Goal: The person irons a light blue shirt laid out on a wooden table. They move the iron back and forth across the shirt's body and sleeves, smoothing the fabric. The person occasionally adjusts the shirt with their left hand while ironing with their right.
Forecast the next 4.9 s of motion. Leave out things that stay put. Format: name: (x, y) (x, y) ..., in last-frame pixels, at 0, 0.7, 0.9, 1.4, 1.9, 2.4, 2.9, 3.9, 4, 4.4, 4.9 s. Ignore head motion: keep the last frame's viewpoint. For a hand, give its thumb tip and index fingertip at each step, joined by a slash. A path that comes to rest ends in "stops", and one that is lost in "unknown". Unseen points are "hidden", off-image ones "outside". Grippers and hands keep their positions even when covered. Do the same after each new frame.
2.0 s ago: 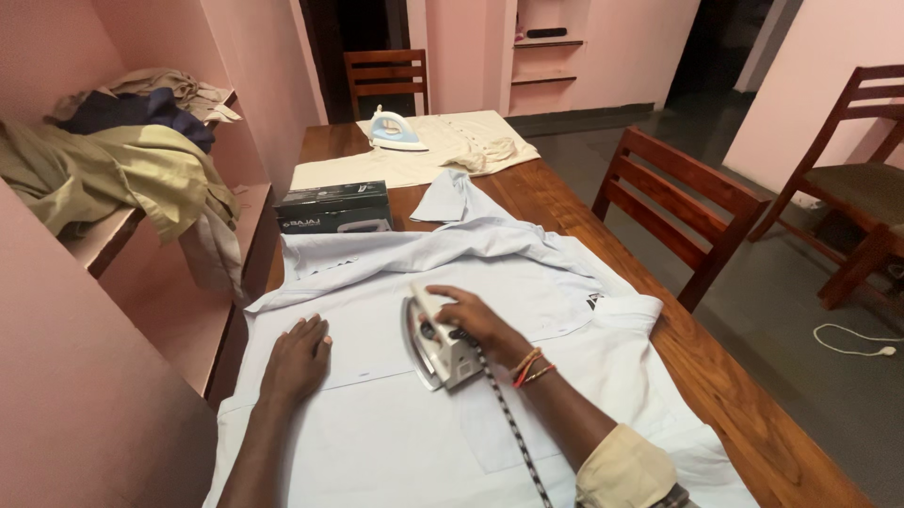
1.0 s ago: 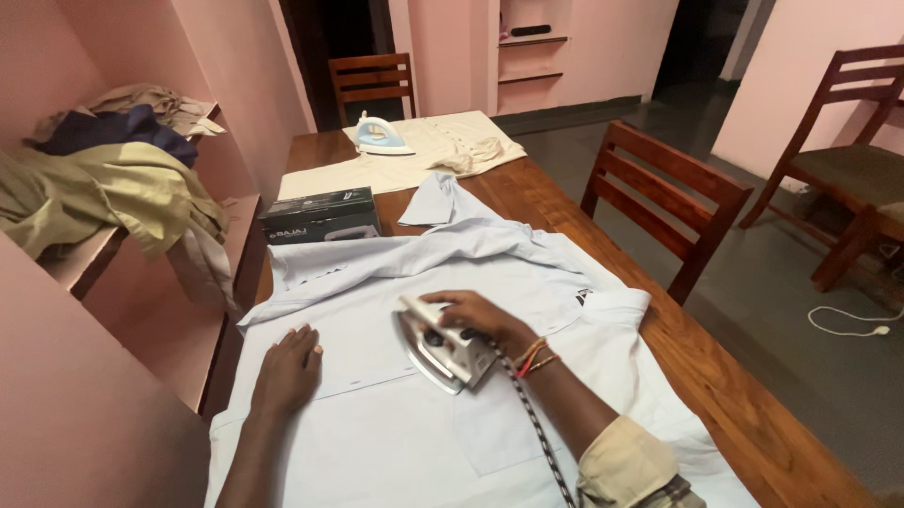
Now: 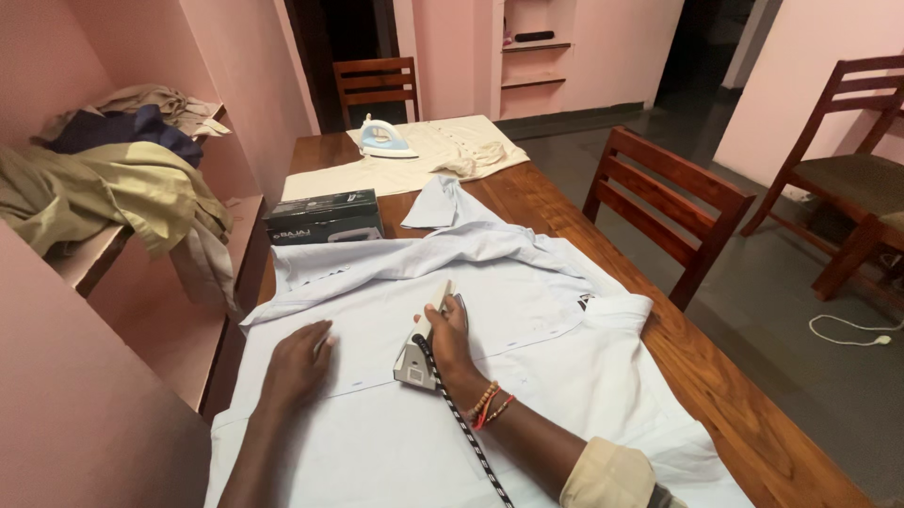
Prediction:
white and chrome iron with braided cord: (427, 346) (403, 354) (371, 351) (316, 354) (375, 342) (332, 334) (363, 343) (324, 349) (309, 353) (316, 344) (321, 338)
left hand: (331, 338)/(329, 322) (395, 349)/(388, 316) (359, 351)/(353, 317) (287, 349)/(299, 313) (340, 333)/(366, 303) (304, 336)/(310, 301) (328, 335)/(351, 303) (292, 347)/(308, 308) (280, 349)/(292, 313) (283, 337)/(301, 308) (285, 331)/(300, 306)
right hand: (428, 307)/(431, 298) (455, 297)/(459, 303) (461, 302)/(467, 305) (459, 312)/(462, 310) (461, 317)/(465, 312) stops

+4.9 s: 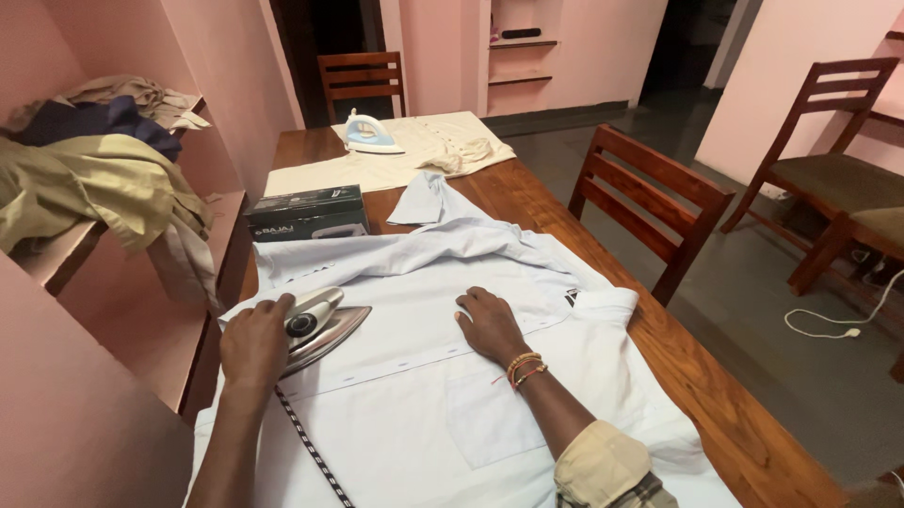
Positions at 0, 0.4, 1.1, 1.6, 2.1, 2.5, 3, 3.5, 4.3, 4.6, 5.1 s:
white and chrome iron with braided cord: (311, 333) (317, 333) (304, 333) (304, 333) (304, 333) (304, 333) (314, 324) (321, 365) (347, 334) (313, 326) (268, 347)
left hand: (273, 327)/(289, 301) (285, 330)/(299, 301) (251, 400)/(238, 375) (199, 496)/(215, 477) outside/(212, 485) (241, 429)/(224, 395) (294, 315)/(297, 293) (300, 352)/(315, 322) (326, 325)/(334, 300) (297, 313)/(291, 303) (259, 340)/(243, 339)
right hand: (457, 316)/(460, 304) (458, 316)/(460, 303) (554, 336)/(556, 308) (618, 392)/(610, 385) (670, 486)/(678, 475) (501, 344)/(509, 330) (425, 315)/(435, 307) (439, 310)/(441, 303) (452, 298)/(452, 299) stops

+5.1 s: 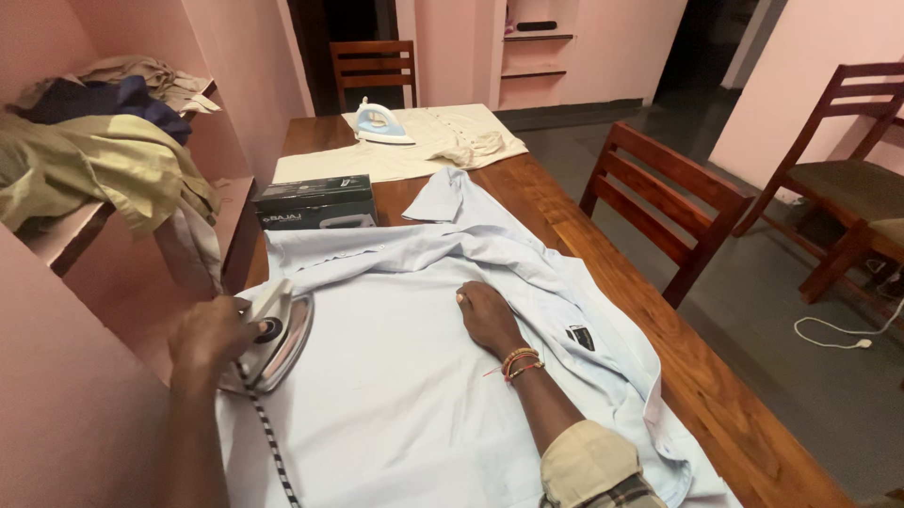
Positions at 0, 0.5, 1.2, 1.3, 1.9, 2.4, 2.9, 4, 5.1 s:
white and chrome iron with braided cord: (271, 337) (332, 374) (392, 396) (389, 383) (337, 344) (328, 338) (335, 339) (420, 303) (420, 310)
left hand: (262, 330)/(247, 329) (311, 363)/(326, 331) (371, 389)/(381, 356) (370, 378)/(374, 348) (338, 318)/(311, 280) (276, 302)/(267, 297) (305, 325)/(295, 285) (297, 328)/(287, 311) (287, 334)/(279, 316)
right hand: (461, 296)/(462, 296) (462, 296)/(464, 297) (470, 290)/(470, 289) (472, 288)/(471, 285) (469, 290)/(470, 287) (456, 298)/(461, 292) (360, 383)/(371, 328) (435, 301)/(448, 289) (444, 302)/(458, 284)

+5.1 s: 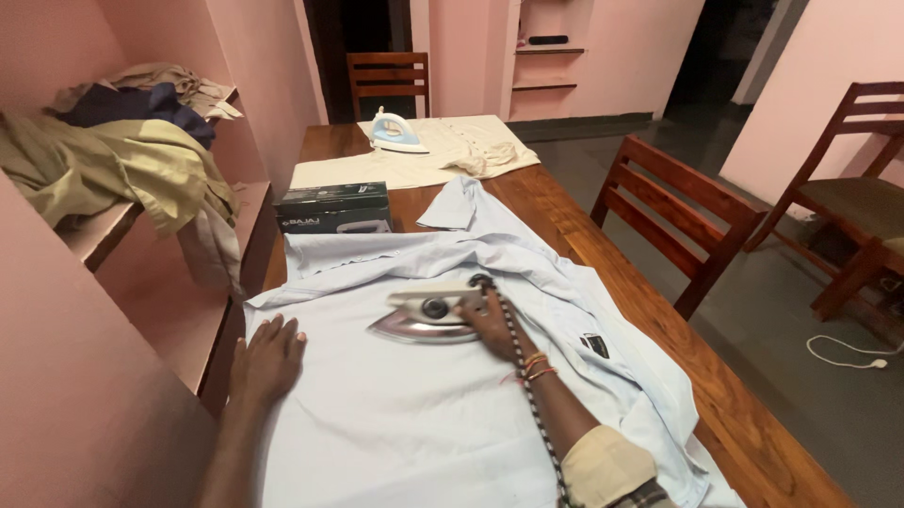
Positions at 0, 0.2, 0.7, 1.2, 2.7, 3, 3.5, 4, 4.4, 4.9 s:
white and chrome iron with braided cord: (432, 316) (467, 291) (502, 270) (448, 305) (370, 444) (418, 407) (370, 434) (438, 330) (419, 355) (362, 440)
right hand: (457, 309)/(471, 291) (487, 287)/(508, 268) (517, 267)/(535, 256) (468, 291)/(477, 281) (400, 429)/(395, 396) (446, 381)/(432, 363) (406, 410)/(401, 386) (457, 331)/(472, 311) (436, 357)/(445, 336) (395, 440)/(398, 400)

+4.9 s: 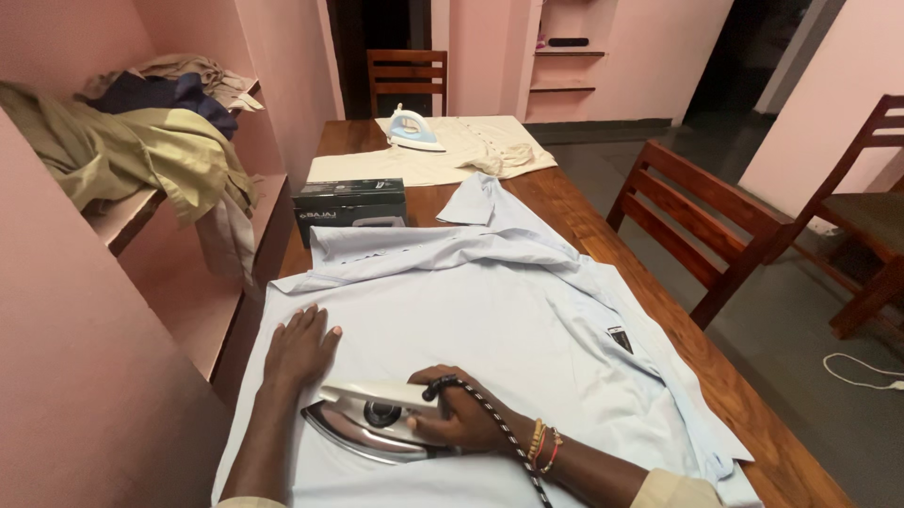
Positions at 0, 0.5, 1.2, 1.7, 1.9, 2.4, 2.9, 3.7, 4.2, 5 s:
white and chrome iron with braided cord: (380, 422) (435, 339) (511, 289) (533, 278) (521, 286) (412, 360) (440, 380) (421, 384) (392, 403) (502, 375)
right hand: (415, 422)/(418, 385) (465, 343)/(465, 331) (526, 297)/(535, 287) (543, 277)/(561, 272) (534, 284)/(543, 289) (440, 352)/(443, 332) (495, 391)/(467, 350) (421, 360)/(419, 353) (348, 375)/(386, 380) (472, 375)/(495, 358)

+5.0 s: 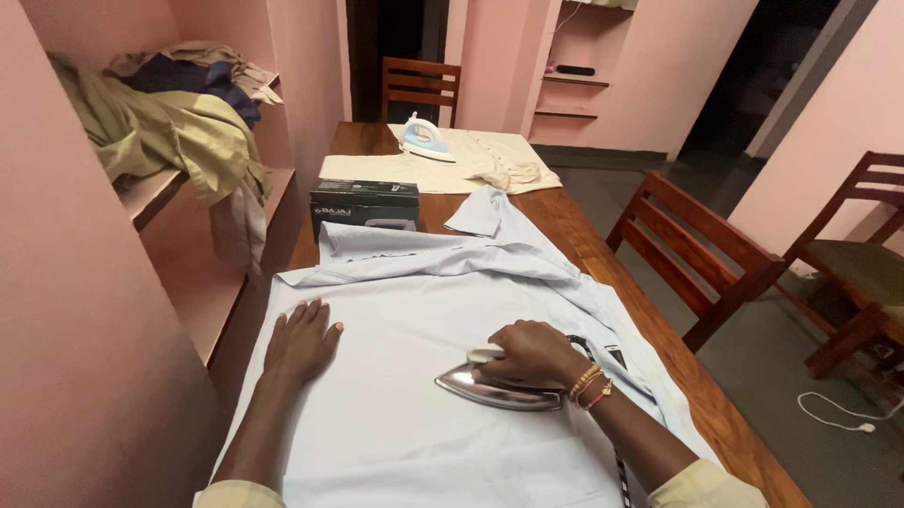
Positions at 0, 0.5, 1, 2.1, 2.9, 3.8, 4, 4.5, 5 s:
white and chrome iron with braided cord: (504, 380) (510, 346) (520, 317) (392, 392) (428, 348) (469, 339) (445, 351) (426, 350) (456, 338)
right hand: (477, 377)/(498, 364) (483, 326)/(514, 326) (501, 292)/(521, 295) (369, 390)/(381, 372) (398, 330)/(420, 324) (449, 328)/(464, 318) (422, 342)/(436, 330) (408, 332)/(423, 325) (445, 317)/(456, 310)

